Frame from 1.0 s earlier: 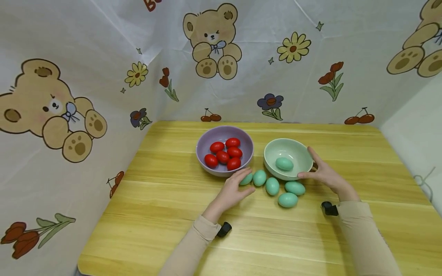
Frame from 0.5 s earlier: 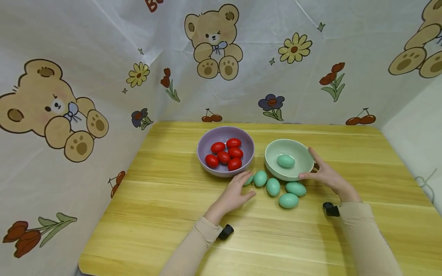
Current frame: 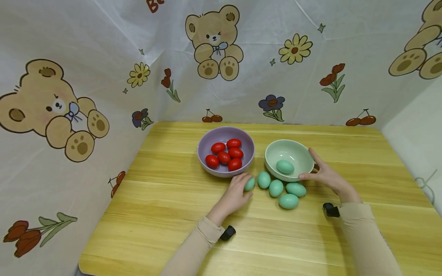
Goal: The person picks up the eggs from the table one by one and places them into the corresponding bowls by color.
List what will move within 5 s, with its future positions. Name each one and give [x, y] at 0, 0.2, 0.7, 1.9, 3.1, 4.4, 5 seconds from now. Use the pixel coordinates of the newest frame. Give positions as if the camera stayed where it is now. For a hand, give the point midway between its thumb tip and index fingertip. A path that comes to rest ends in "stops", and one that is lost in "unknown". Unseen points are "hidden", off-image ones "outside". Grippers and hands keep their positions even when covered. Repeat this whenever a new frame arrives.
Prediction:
mint green egg: [249, 183] [249, 184] [249, 186] [261, 178] [281, 156] [283, 161] [283, 166]
left hand: [256, 184] [255, 184] [256, 186] [269, 176] [288, 154] [290, 160] [289, 165]

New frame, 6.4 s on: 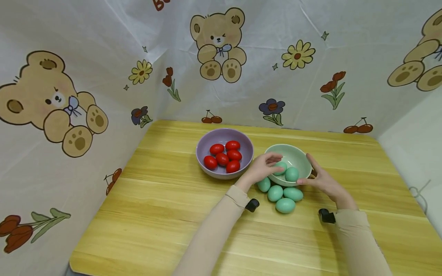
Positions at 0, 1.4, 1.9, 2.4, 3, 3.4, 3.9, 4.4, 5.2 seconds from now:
mint green egg: [264, 184] [264, 184] [265, 183] [264, 183] [262, 182] [263, 181] [271, 171] [281, 163] [287, 158]
left hand: [286, 163] [270, 178] [271, 180] [270, 181] [268, 181] [269, 180] [277, 169] [288, 161] [294, 156]

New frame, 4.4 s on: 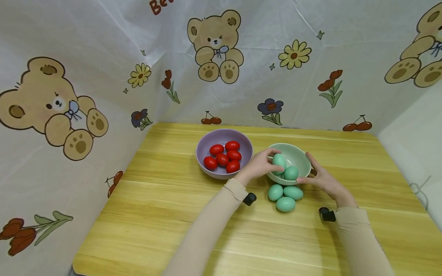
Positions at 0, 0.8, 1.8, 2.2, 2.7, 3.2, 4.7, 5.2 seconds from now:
mint green egg: [279, 162] [286, 157] [288, 160] stops
left hand: [286, 160] [293, 155] [294, 160] [292, 161] [292, 158] [293, 155] [276, 171] [273, 176]

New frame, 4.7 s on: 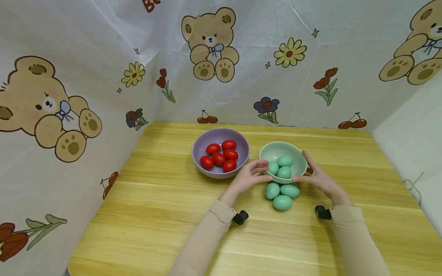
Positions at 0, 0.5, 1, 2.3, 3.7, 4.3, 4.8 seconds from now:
mint green egg: [272, 191] [272, 191] [272, 191] [272, 190] [269, 189] [270, 184] [271, 168]
left hand: [273, 170] [269, 175] [271, 182] [277, 190] [274, 188] [275, 183] [276, 167]

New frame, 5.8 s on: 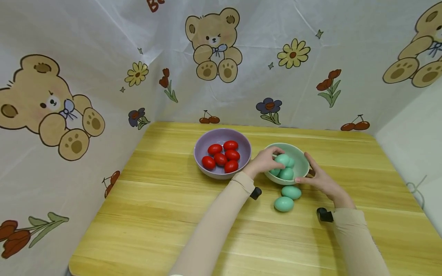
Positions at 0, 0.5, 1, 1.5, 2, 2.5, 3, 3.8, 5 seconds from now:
left hand: [288, 160] [288, 163] [289, 163] [288, 163] [288, 163] [288, 162] [288, 161] [284, 166] [289, 196]

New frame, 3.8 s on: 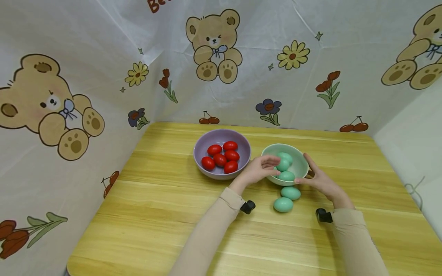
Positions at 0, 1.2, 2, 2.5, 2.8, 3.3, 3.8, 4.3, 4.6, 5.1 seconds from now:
mint green egg: [283, 205] [283, 205] [283, 205] [285, 205] [284, 205] [283, 205] [280, 184] [279, 170] stops
left hand: [283, 167] [288, 197] [291, 204] [291, 205] [290, 206] [289, 205] [286, 184] [285, 169] stops

